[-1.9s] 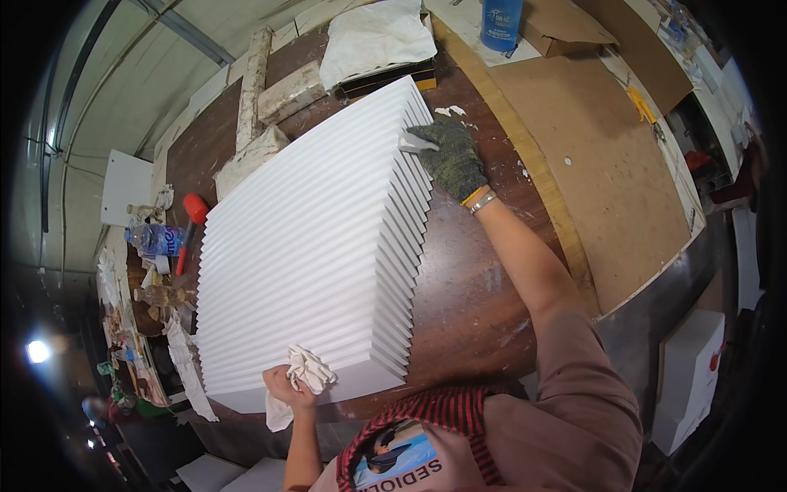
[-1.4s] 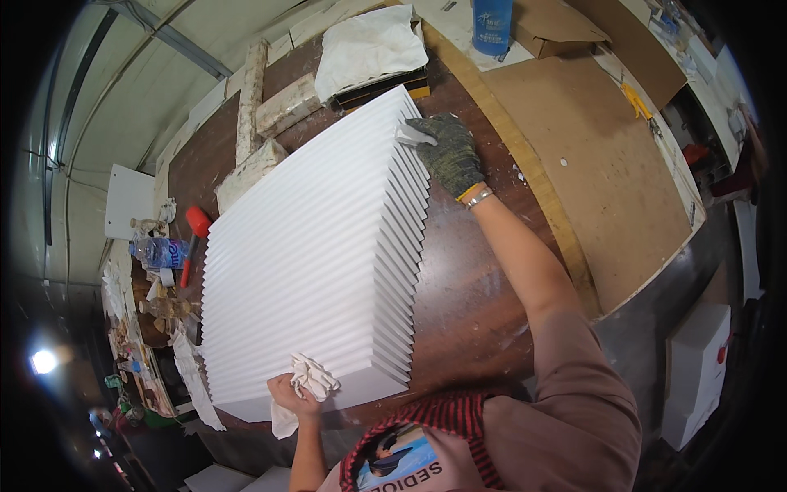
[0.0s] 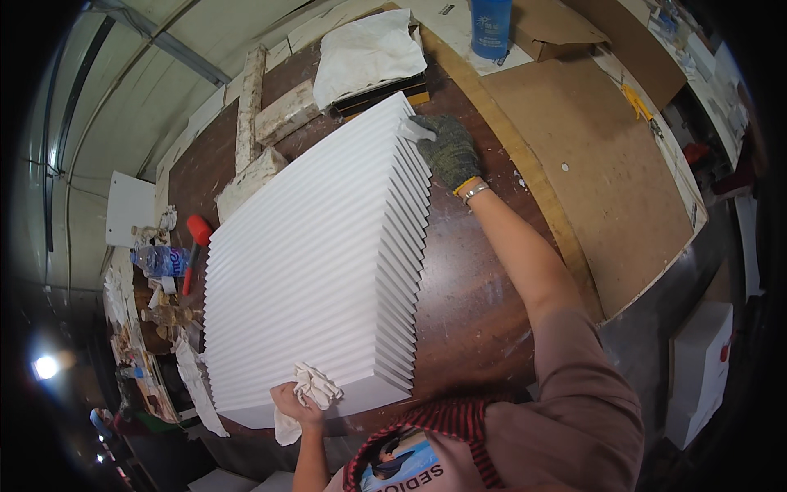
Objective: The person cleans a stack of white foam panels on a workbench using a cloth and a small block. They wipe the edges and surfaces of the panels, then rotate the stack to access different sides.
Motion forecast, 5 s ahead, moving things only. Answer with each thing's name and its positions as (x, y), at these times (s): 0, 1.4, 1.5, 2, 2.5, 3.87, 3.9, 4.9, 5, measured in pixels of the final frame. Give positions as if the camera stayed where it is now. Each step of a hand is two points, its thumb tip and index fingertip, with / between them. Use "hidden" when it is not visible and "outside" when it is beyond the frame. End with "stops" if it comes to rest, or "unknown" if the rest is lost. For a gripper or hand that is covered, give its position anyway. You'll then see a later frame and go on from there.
small white block: (416, 130) (430, 152) (437, 152) (436, 147) (435, 132) (299, 387) (299, 383) (205, 391) (211, 389)
white wiping cloth: (312, 389) (312, 391) (312, 390) (313, 390) (314, 392) (292, 413) (292, 414) (308, 396) (311, 395)
left hand: (305, 393)/(296, 384) (305, 393)/(299, 388) (306, 393)/(298, 388) (307, 393)/(299, 388) (307, 394)/(301, 390) (312, 377)/(303, 374) (312, 376)/(302, 373) (219, 396)/(210, 393) (220, 395)/(210, 391)
right hand: (423, 144)/(415, 128) (433, 154)/(431, 142) (441, 154)/(438, 142) (441, 143)/(436, 128) (435, 134)/(437, 123) (320, 385)/(304, 365) (319, 382)/(303, 361) (325, 393)/(302, 364) (326, 388)/(306, 365)

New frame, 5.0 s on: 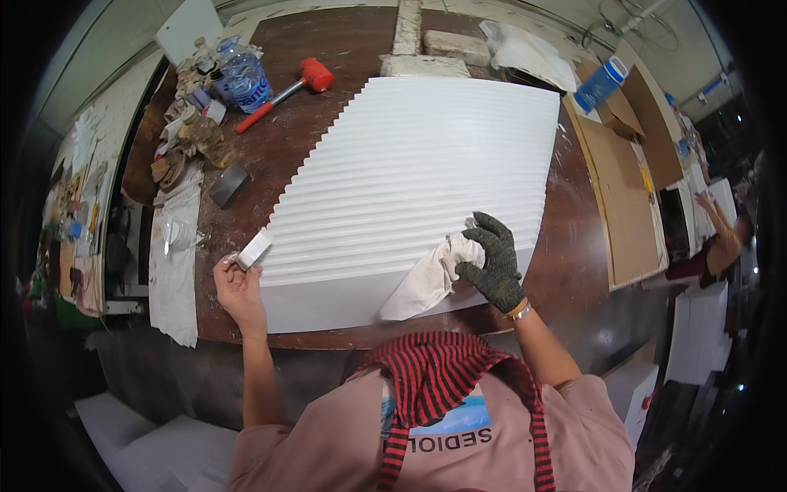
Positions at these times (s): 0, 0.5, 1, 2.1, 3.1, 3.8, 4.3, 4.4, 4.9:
small white block: (255, 248) (177, 271) (184, 286) hidden hidden hidden hidden hidden hidden
white wiping cloth: (434, 274) (445, 273) (442, 268) (567, 181) (532, 229) (589, 209) (539, 216) (535, 227) (530, 242)
left hand: (247, 266)/(232, 257) (186, 258)/(177, 263) (260, 268)/(246, 251) (354, 259)/(353, 240) (330, 256)/(330, 242) (324, 256)/(325, 240) (320, 259)/(321, 244) (321, 260)/(322, 244) (328, 259)/(329, 245)
right hand: (458, 267)/(468, 230) (473, 258)/(478, 227) (467, 241)/(467, 213) (553, 169)/(556, 159) (531, 247)/(530, 233) (599, 208)/(602, 194) (517, 251)/(516, 235) (517, 256)/(512, 242) (506, 278)/(502, 260)

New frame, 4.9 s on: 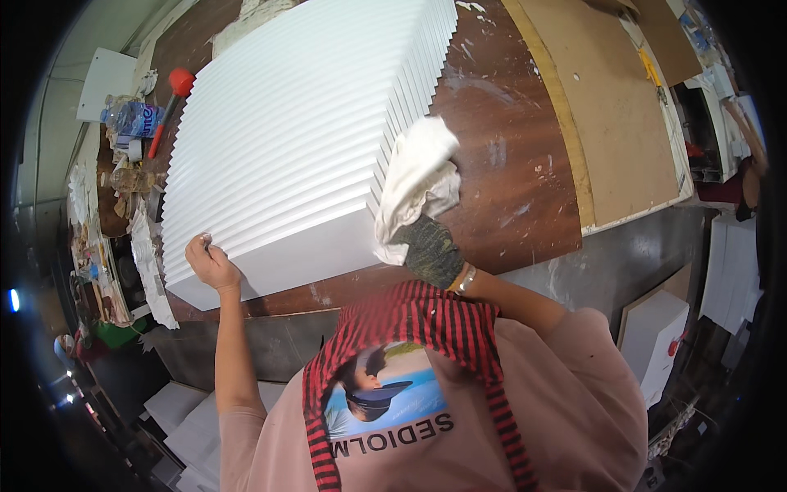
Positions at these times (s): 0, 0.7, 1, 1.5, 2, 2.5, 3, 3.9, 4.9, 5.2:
white wiping cloth: (416, 182) (404, 136) (420, 178) (425, 193) (427, 214) (407, 198) (345, 219) (429, 83) (429, 63) (446, 41)
left hand: (210, 249)/(207, 237) (211, 247)/(207, 236) (211, 247)/(207, 236) (211, 243)/(208, 233) (215, 237)/(211, 228) (216, 233)/(212, 225) (219, 237)/(214, 228) (217, 247)/(212, 234) (216, 256)/(211, 241) (217, 257)/(212, 242)
right hand: (378, 238)/(368, 216) (391, 208)/(394, 176) (383, 248)/(384, 221) (367, 247)/(379, 231) (401, 257)/(411, 243) (394, 194)/(404, 174) (357, 224)/(354, 201) (424, 82)/(420, 76) (425, 83)/(419, 65) (439, 40)/(434, 31)

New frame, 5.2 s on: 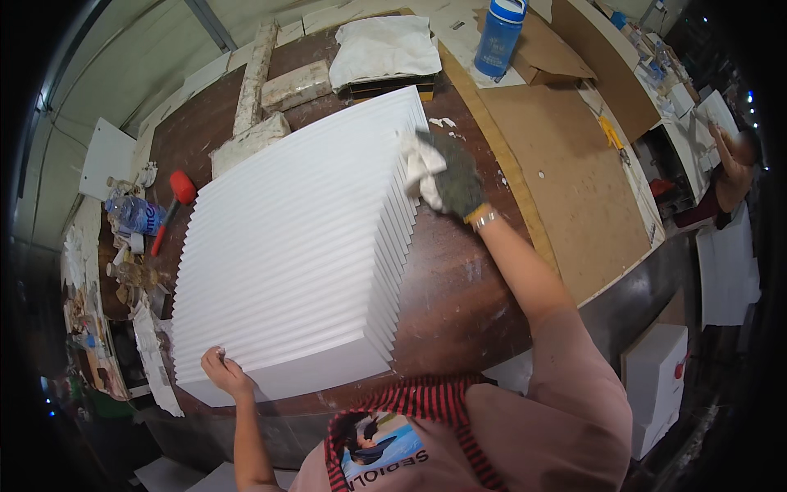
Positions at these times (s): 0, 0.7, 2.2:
white wiping cloth: (422, 167) (419, 151) (393, 214)
right hand: (415, 169)/(411, 157) (406, 152)/(409, 143) (392, 231)/(391, 222)

